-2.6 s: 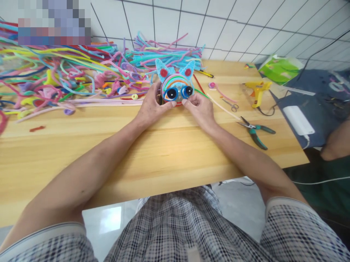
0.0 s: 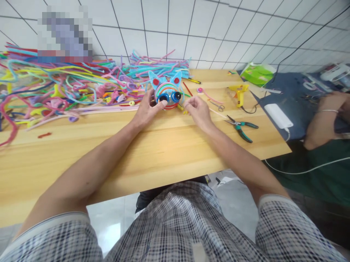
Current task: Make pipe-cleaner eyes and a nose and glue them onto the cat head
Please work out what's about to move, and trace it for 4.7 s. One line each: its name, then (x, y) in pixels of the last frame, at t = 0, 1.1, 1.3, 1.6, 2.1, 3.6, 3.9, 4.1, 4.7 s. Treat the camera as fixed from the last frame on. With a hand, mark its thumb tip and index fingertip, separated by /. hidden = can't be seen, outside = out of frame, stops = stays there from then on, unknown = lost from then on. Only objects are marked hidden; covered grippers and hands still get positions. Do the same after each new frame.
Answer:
left hand: (167, 103)/(163, 89) (175, 97)/(177, 94) (177, 96)/(178, 95) (177, 98)/(178, 98) (176, 99)/(177, 97) (175, 110)/(173, 110) (174, 111)/(179, 110) (176, 117)/(179, 116) (180, 124)/(168, 106)
right hand: (183, 104)/(183, 106) (181, 93)/(181, 96) (181, 93)/(182, 96) (179, 95)/(181, 97) (178, 96)/(179, 98) (186, 92)/(185, 95) (186, 94)/(183, 97) (186, 94)/(184, 97) (185, 97)/(183, 99)

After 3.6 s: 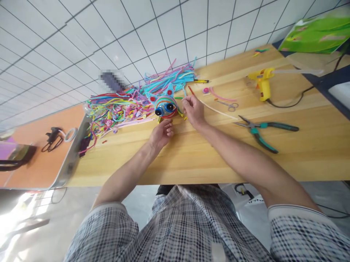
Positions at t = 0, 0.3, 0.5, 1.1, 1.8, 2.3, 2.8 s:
left hand: (173, 119)/(169, 119) (173, 119)/(175, 118) (172, 126)/(173, 125) (176, 132)/(167, 116) (162, 124)/(152, 112) (170, 119)/(162, 104) (171, 119)/(162, 106)
right hand: (182, 100)/(182, 103) (182, 101)/(182, 104) (183, 101)/(182, 104) (182, 104)/(181, 106) (182, 105)/(183, 104) (180, 110)/(182, 105) (180, 108)/(184, 110)

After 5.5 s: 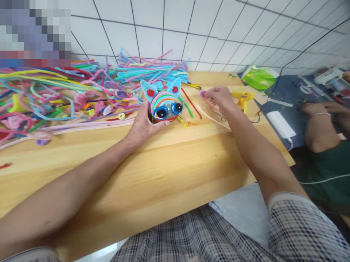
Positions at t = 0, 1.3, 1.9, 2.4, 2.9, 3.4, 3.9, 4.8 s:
short green pipe cleaner: (188, 108) (188, 108) (188, 108) (188, 108) (187, 106) (206, 105) (185, 151) (181, 144)
small orange pipe-cleaner piece: (192, 124) (192, 124) (182, 144) (181, 147) (183, 148) (184, 148) hidden hidden
right hand: (203, 94)/(206, 96) (200, 125)/(199, 128) (186, 144)/(186, 146) (200, 121)/(200, 124) (193, 112)/(194, 114) (219, 111)/(215, 110) (194, 143)/(193, 147) (195, 136)/(197, 136)

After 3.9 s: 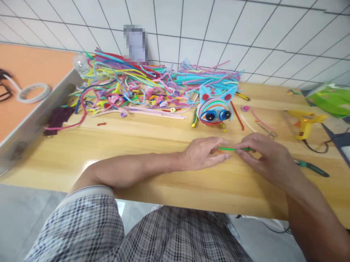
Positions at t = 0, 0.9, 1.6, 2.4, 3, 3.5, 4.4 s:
short green pipe cleaner: (232, 149) (233, 142) (217, 143) (212, 151) (212, 148) (210, 151) (213, 147)
left hand: (230, 156)/(227, 148) (228, 146)/(225, 147) (231, 141)/(223, 144) (227, 147)/(223, 145) (222, 142)/(222, 143) (221, 140)/(219, 142) (220, 135)/(219, 136)
right hand: (237, 148)/(234, 151) (238, 141)/(242, 142) (233, 140)/(235, 137) (228, 140)/(229, 137) (227, 140)/(227, 137) (226, 137)/(223, 135) (223, 140)/(218, 134)

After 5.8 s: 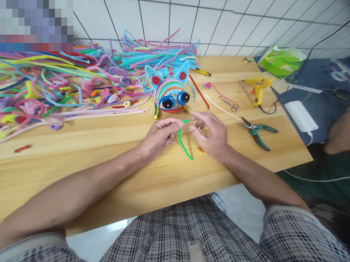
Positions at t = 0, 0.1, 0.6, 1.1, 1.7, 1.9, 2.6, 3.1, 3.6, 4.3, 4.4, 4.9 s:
short green pipe cleaner: (181, 140) (181, 140) (180, 140) (189, 141) (189, 142) (189, 142) (185, 128) (193, 127) (191, 129) (191, 129) (190, 129) (204, 120)
left hand: (188, 125)/(184, 128) (187, 124)/(183, 128) (185, 124)/(181, 128) (192, 125)/(183, 131) (190, 125)/(182, 131) (190, 124)/(182, 130) (188, 123)/(180, 127) (189, 128)/(182, 134) (193, 129)/(183, 137) (191, 130)/(183, 137) (191, 131)/(183, 138) (189, 132)/(182, 138)
right hand: (191, 126)/(185, 118) (192, 125)/(186, 117) (188, 128)/(182, 125) (191, 124)/(192, 128) (190, 127)/(189, 132) (189, 127)/(189, 131) (188, 132)/(190, 137) (198, 126)/(192, 128) (190, 128)/(187, 131) (192, 127)/(187, 131) (192, 127)/(187, 130) (224, 129)/(228, 112)

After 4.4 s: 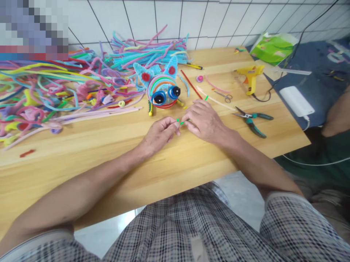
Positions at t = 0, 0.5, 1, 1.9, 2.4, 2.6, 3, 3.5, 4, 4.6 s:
short green pipe cleaner: (184, 122) (196, 112) (196, 109) (194, 99) (192, 101) (195, 105) (197, 107) (192, 105) (199, 103) (192, 96)
green-handled pliers: (250, 118) (250, 118) (253, 118) (208, 130) (200, 130) (196, 130) (195, 129) stops
left hand: (184, 123)/(178, 131) (182, 125)/(177, 131) (181, 124)/(177, 131) (177, 119)/(176, 128) (176, 118)/(175, 128) (179, 121)/(177, 132) (180, 124)/(178, 131) (180, 120)/(180, 128) (180, 125)/(176, 124) (181, 125)/(180, 123)
right hand: (186, 121)/(181, 124) (218, 119)/(220, 103) (251, 124)/(254, 114) (205, 141)/(205, 132) (196, 141)/(196, 137) (192, 141)/(193, 138) (191, 139)/(195, 138) (190, 138)/(193, 135) (190, 137)/(196, 134) (190, 137)/(196, 134)

